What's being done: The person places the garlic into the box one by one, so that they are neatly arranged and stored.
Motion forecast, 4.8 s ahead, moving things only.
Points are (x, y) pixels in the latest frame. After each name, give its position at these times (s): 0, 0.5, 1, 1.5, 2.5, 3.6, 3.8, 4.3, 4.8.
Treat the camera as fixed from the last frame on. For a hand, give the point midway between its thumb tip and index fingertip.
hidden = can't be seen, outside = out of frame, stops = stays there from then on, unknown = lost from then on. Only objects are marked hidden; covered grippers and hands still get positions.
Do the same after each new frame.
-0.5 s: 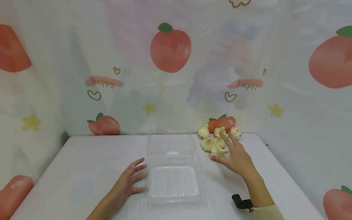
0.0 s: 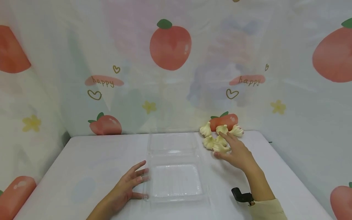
white garlic bulb: (219, 149) (219, 150) (217, 151) (212, 156) (208, 150) (186, 162) (184, 164) (178, 169) (172, 175)
left hand: (151, 168) (153, 174) stops
right hand: (223, 143) (223, 147) (221, 150) (217, 155) (212, 150) (189, 163) (187, 165) (181, 170) (176, 175)

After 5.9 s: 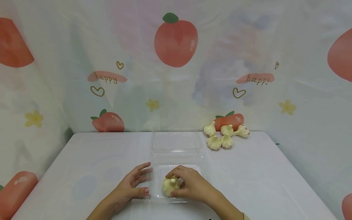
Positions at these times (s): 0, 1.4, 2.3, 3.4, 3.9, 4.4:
white garlic bulb: (171, 186) (161, 188) stops
right hand: (174, 186) (174, 184) (189, 164) (209, 147) (213, 145) (216, 145)

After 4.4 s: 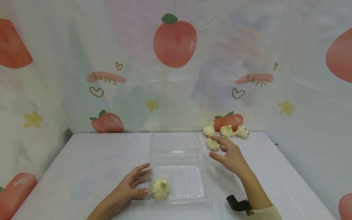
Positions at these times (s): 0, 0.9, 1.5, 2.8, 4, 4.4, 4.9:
white garlic bulb: (213, 144) (213, 144) (213, 144) (209, 149) (207, 151) stops

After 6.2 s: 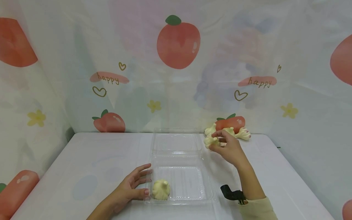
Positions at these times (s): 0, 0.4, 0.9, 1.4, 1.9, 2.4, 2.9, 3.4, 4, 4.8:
white garlic bulb: (211, 142) (209, 140) (203, 140) (194, 145) (185, 151) (178, 157) (172, 162) (169, 167) (166, 172) (162, 173)
right hand: (217, 141) (214, 140) (209, 141) (199, 146) (190, 152) (182, 158) (176, 164) (173, 168) (170, 171) (169, 170)

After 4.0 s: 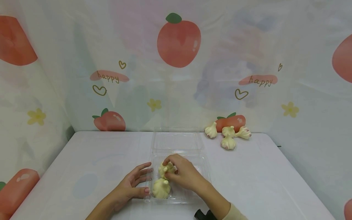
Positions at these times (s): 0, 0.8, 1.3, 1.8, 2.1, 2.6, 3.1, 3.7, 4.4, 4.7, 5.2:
right hand: (171, 170) (169, 168) (170, 167) (170, 163) (174, 159) (185, 149) (194, 142) (206, 136) (213, 133) (217, 132) (223, 133)

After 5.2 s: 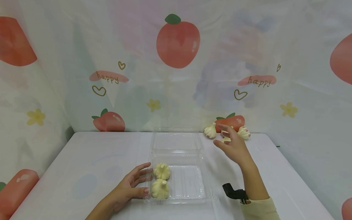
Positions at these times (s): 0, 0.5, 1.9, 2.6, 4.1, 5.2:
white garlic bulb: (229, 143) (229, 143) (227, 144) (222, 148) (221, 146) (218, 140)
right hand: (222, 133) (228, 134) (232, 139) (225, 146) (224, 143) (222, 138)

